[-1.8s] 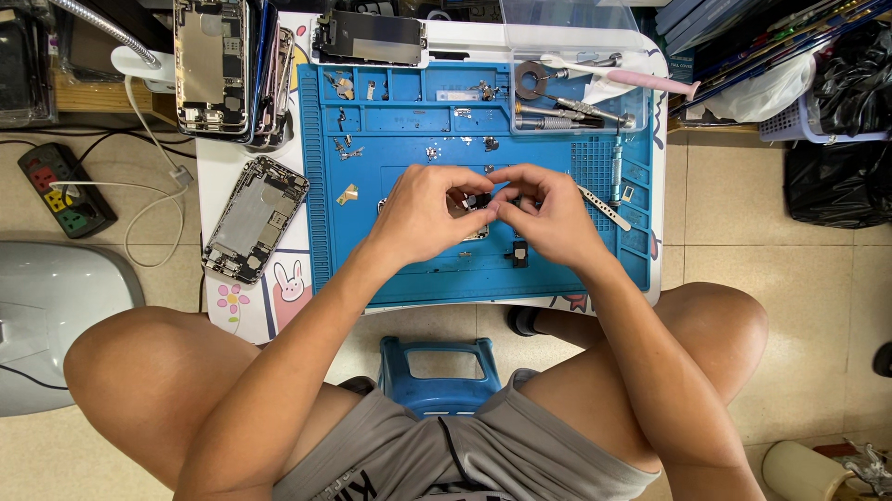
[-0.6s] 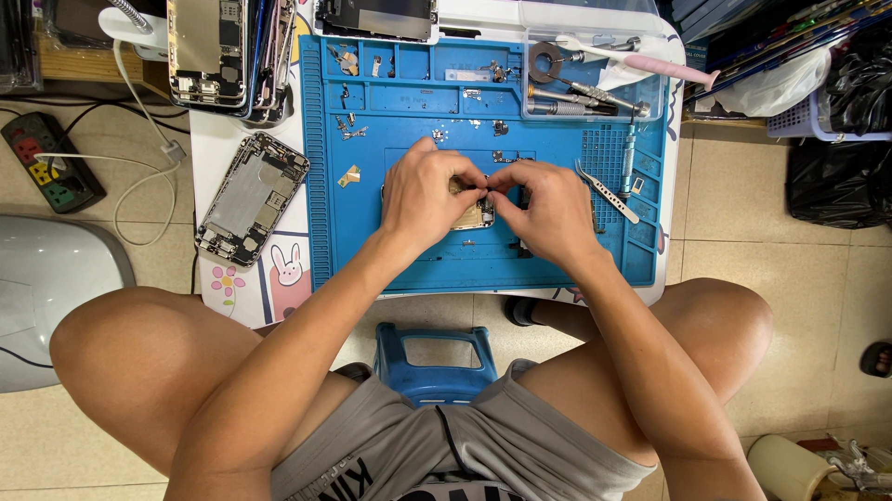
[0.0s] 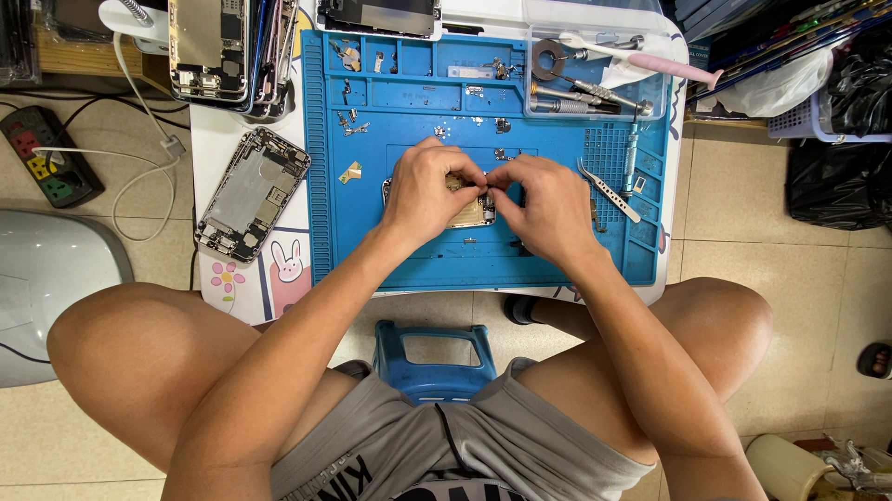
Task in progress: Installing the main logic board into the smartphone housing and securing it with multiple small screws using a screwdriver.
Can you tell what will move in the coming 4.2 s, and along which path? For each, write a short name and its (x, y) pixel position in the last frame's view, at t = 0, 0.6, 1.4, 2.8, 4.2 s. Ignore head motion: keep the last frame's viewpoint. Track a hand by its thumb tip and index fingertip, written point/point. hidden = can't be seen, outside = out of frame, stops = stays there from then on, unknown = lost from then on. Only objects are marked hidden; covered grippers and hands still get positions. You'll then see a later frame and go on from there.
left hand: (475, 189)/(484, 183) (474, 188)/(485, 184) (475, 187)/(484, 183) (477, 182)/(481, 175) (466, 179)/(467, 171)

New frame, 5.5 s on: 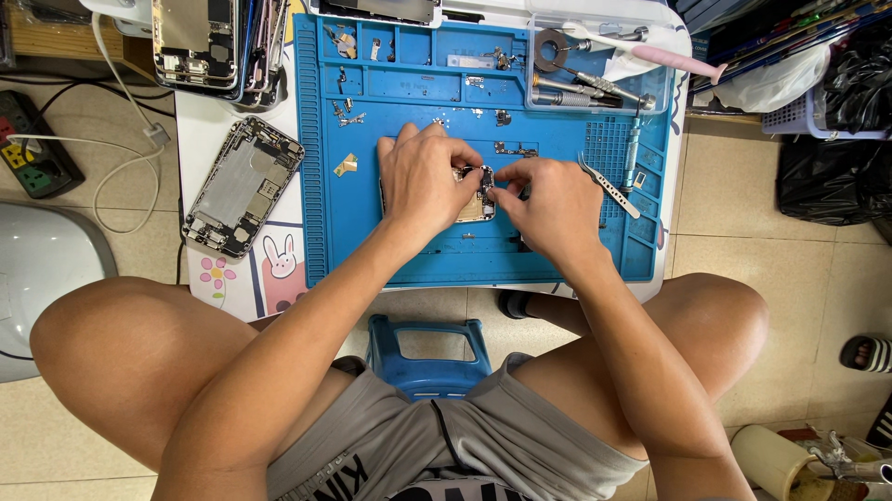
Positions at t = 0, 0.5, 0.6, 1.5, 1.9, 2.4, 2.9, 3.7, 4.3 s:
left hand: (477, 173)/(479, 169) (468, 172)/(478, 167) (466, 171)/(475, 166) (465, 177)/(467, 171) (462, 177)/(467, 169) (474, 190)/(464, 167) (475, 187)/(467, 167) (424, 88)/(424, 85) (430, 95)/(421, 82)

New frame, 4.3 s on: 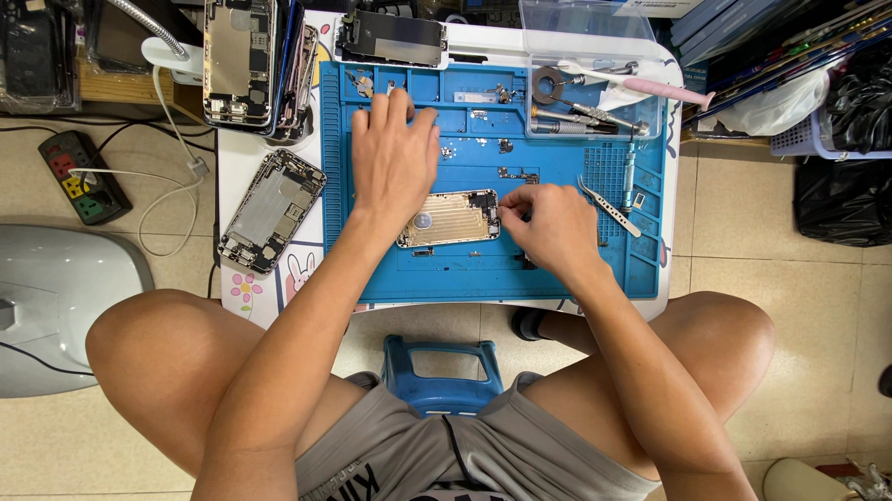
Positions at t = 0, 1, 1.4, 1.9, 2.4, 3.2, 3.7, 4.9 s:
gold smartphone housing: (447, 218) (446, 218) (446, 219) (448, 218) (448, 218) (448, 218) (451, 217) (468, 232)
tiny metal bracket: hidden hidden hidden hidden (519, 177) (529, 174) (516, 209) (519, 179)
left hand: (437, 128)/(429, 116) (415, 113)/(408, 111) (395, 108)/(404, 115) (453, 117)/(457, 124) (514, 180)/(526, 185) (513, 172)/(528, 168) (479, 242)/(484, 192) (501, 220)/(488, 159)
right hand: (505, 209)/(502, 207) (505, 208)/(502, 208) (505, 208)/(501, 208) (510, 187)/(498, 182) (518, 185)/(517, 174) (525, 181)/(528, 181) (529, 207)/(520, 214) (520, 189)/(520, 176)

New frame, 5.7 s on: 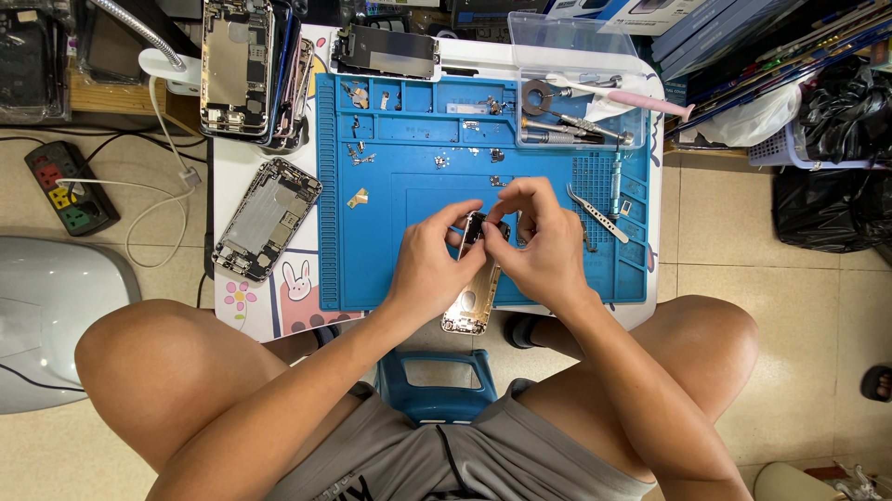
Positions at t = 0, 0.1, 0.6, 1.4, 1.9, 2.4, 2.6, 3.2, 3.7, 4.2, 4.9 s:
gold smartphone housing: (475, 278) (475, 279) (478, 281) (477, 278) (467, 279) (461, 280) (459, 280) (460, 282) (460, 258) (444, 254) (442, 214)
left hand: (479, 247)/(482, 207) (480, 247)/(483, 212) (487, 257)/(495, 218) (477, 225)/(488, 220) (472, 222)/(484, 215) (468, 226)/(481, 209) (468, 222)/(482, 209) (473, 223)/(484, 209) (471, 205)/(474, 188) (447, 221)/(464, 200) (455, 240)/(462, 188)
right hand: (496, 226)/(501, 200) (498, 227)/(508, 200) (501, 227)/(507, 221) (493, 228)/(493, 223) (496, 227)/(493, 219) (484, 226)/(478, 222) (484, 228)/(478, 224) (482, 229)/(476, 222) (496, 212)/(488, 210) (494, 226)/(483, 217) (514, 209)/(512, 200)

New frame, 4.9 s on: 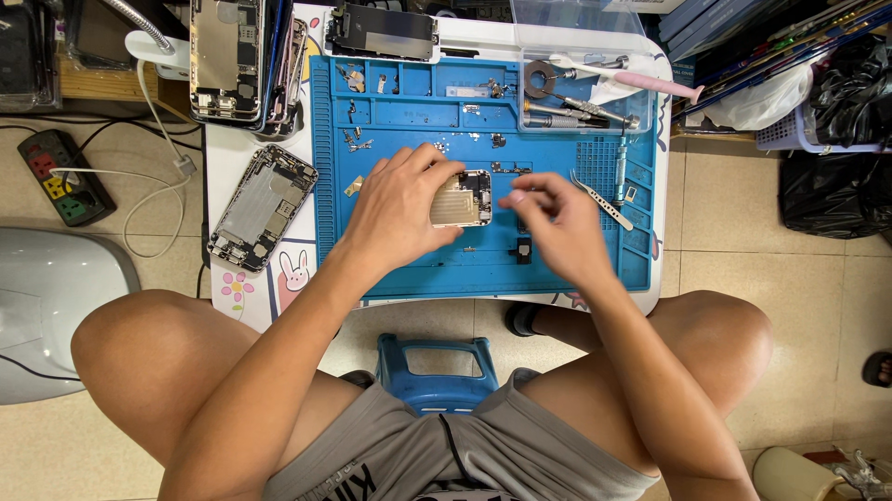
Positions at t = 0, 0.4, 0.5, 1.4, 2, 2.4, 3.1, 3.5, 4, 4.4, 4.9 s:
blue precision screwdriver: (620, 168) (620, 168) (620, 168) (624, 162) (644, 139) (650, 153) (618, 161) (605, 165) (572, 211) (561, 213) (560, 215)
curved metal tweezers: (605, 205) (600, 198) (602, 199) (564, 188) stops
left hand: (454, 227)/(460, 173) (452, 235)/(458, 178) (454, 238)/(457, 181) (442, 211)/(441, 198) (451, 267)/(447, 269) (461, 263)/(451, 268) (453, 257)/(453, 264) (462, 259)/(459, 263) (473, 208)/(485, 211) stops
right hand: (514, 194)/(512, 185) (571, 184)/(563, 183) (576, 184)/(569, 186) (615, 166)/(630, 164) (646, 142)/(659, 129) (666, 145)/(641, 141) (634, 150)/(611, 154) (620, 156)/(597, 158) (542, 208)/(553, 206) (539, 212)/(546, 210) (536, 212)/(544, 210)

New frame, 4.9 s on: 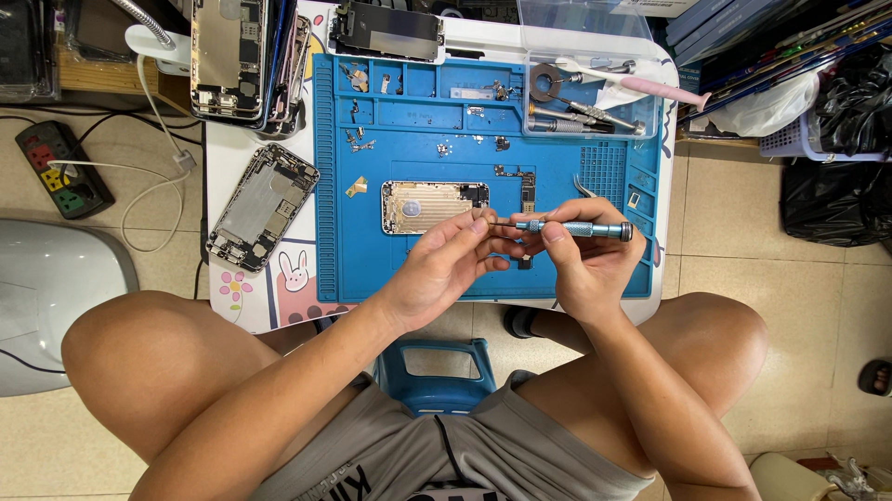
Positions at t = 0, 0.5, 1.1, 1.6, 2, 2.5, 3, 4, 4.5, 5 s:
blue precision screwdriver: (569, 228) (571, 224) (530, 203) (524, 205) (523, 206) (514, 208) (506, 213) (503, 210) stops
left hand: (481, 223)/(495, 224) (477, 217)/(489, 219) (471, 252)/(469, 219) (476, 250)/(474, 220) (477, 251)/(475, 220) stops
right hand: (544, 223)/(551, 220) (549, 218)/(556, 218) (509, 196)/(514, 203) (502, 202)/(507, 211) (501, 201)/(506, 210) (491, 204)/(496, 205) (502, 205)/(500, 201) (494, 200)/(492, 190) stops

